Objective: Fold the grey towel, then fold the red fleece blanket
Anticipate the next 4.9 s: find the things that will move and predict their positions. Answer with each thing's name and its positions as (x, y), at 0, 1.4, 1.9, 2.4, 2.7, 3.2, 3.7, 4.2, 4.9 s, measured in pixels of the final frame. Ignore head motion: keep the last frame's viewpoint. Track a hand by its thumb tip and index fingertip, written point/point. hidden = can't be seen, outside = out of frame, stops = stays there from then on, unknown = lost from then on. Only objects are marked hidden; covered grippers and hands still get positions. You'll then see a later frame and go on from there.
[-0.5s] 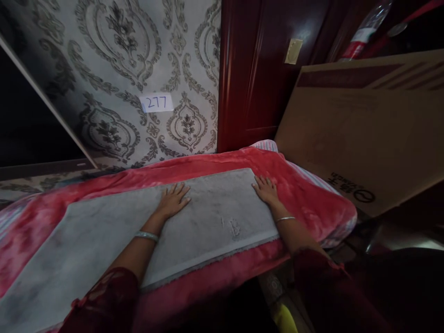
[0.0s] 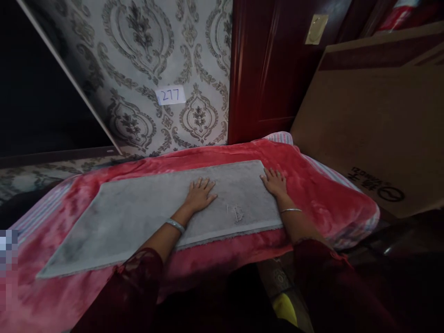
grey towel: (177, 211) (195, 212) (195, 215) (193, 219) (202, 218) (206, 215) (200, 207) (211, 205) (208, 211)
left hand: (216, 196)/(215, 183) (70, 256)/(62, 255) unknown
right hand: (262, 176)/(265, 169) (263, 178)/(267, 172) (266, 177)/(269, 170) (267, 177)/(267, 174) (267, 176)/(268, 173) (216, 175)/(215, 171) (191, 176)/(191, 163) (205, 181)/(205, 170) (196, 185)/(198, 179)

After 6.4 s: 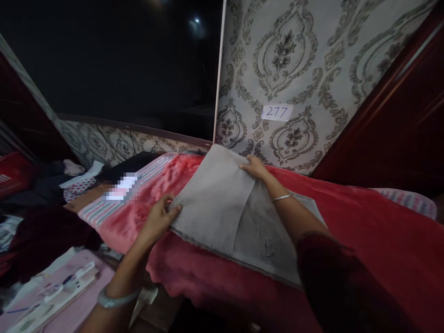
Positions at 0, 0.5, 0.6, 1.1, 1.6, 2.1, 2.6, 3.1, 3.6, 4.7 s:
grey towel: (246, 217) (246, 223) (246, 222) (246, 223) (247, 221) (252, 221) (250, 224) (240, 223) (233, 221) (241, 220)
left hand: (182, 206)/(177, 205) (191, 191)/(189, 190) (196, 181)/(193, 183) (203, 177)/(199, 173) (220, 235)/(223, 230) (232, 224)/(230, 226) (209, 221)/(208, 203) (182, 215)/(179, 217) (178, 210)/(176, 219) (176, 209)/(175, 211)
right hand: (242, 168)/(242, 163) (245, 184)/(244, 182) (243, 185)/(242, 183) (234, 186)/(239, 175) (234, 185)/(239, 176) (242, 185)/(245, 175) (221, 190)/(222, 183) (209, 177)/(207, 173) (205, 174)/(205, 175) (211, 177)/(211, 169)

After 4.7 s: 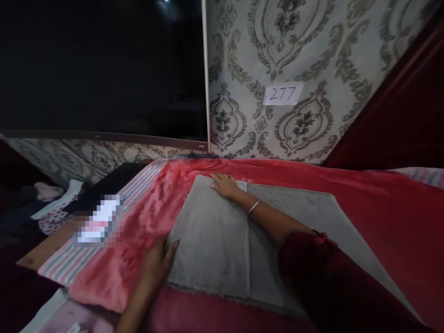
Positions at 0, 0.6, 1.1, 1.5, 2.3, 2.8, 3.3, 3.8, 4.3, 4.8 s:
grey towel: (260, 240) (268, 241) (268, 240) (268, 241) (256, 229) (247, 232) (235, 237) (229, 232) (223, 232) (223, 235)
left hand: (175, 240)/(174, 240) (244, 272)/(242, 264) (242, 268)/(244, 267) (245, 255)/(244, 227) (253, 252)/(253, 229) (260, 259)/(258, 235) (191, 217)/(200, 219) (205, 239)/(204, 212) (183, 242)/(185, 218) (178, 247)/(173, 231)
right hand: (212, 186)/(210, 174) (243, 186)/(246, 185) (249, 185)/(245, 182) (230, 198)/(230, 184) (378, 258)/(373, 247) unknown

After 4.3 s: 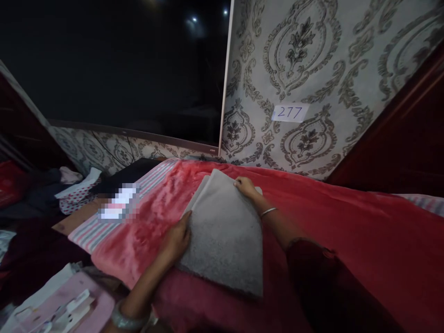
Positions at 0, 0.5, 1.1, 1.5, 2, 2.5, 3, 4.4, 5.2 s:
grey towel: (223, 229) (222, 232) (221, 233) (282, 162) (284, 245) (280, 243) (292, 229) (285, 242) (285, 242)
left hand: (187, 231)/(191, 211) (183, 233)/(179, 221) (182, 242)/(178, 240) (218, 162)/(213, 154) (217, 256)/(223, 244) (241, 214)/(234, 201) (248, 207)/(245, 189) (282, 214)/(274, 200) (274, 256)/(270, 232)
right hand: (236, 183)/(234, 183) (230, 186)/(230, 186) (220, 183)/(220, 183) (340, 143)/(339, 135) (364, 298)/(348, 281) (336, 251)/(338, 234) (353, 236)/(354, 212) (293, 215)/(293, 206) (288, 255)/(288, 235)

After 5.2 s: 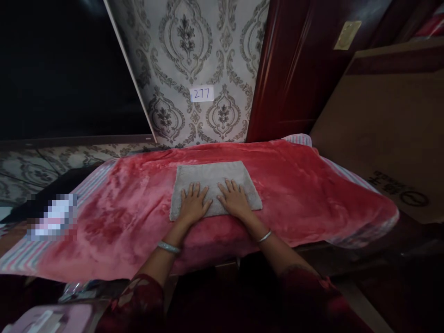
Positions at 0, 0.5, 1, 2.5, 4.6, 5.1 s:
grey towel: (214, 188) (214, 188) (214, 186) (217, 158) (208, 201) (208, 200)
left hand: (210, 201)/(207, 188) (209, 200)/(206, 187) (192, 214)/(200, 198) (219, 141)/(218, 139) (172, 191)/(172, 180) (206, 187)/(201, 177)
right hand: (218, 196)/(218, 185) (246, 194)/(246, 185) (250, 191)/(253, 179) (254, 172)/(256, 163) (238, 184)/(239, 184) (217, 182)/(218, 173)

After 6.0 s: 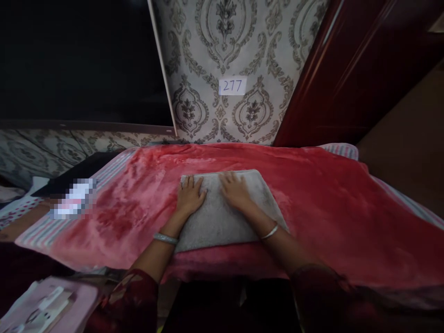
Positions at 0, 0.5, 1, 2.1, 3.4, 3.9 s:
left hand: (205, 190)/(201, 179) (205, 189)/(202, 178) (206, 191)/(201, 177) (211, 183)/(209, 174) (197, 186)/(197, 178) (197, 186)/(197, 178)
right hand: (220, 187)/(218, 176) (248, 186)/(250, 177) (237, 192)/(238, 180) (225, 187)/(222, 175) (208, 189)/(205, 178) (252, 184)/(255, 176)

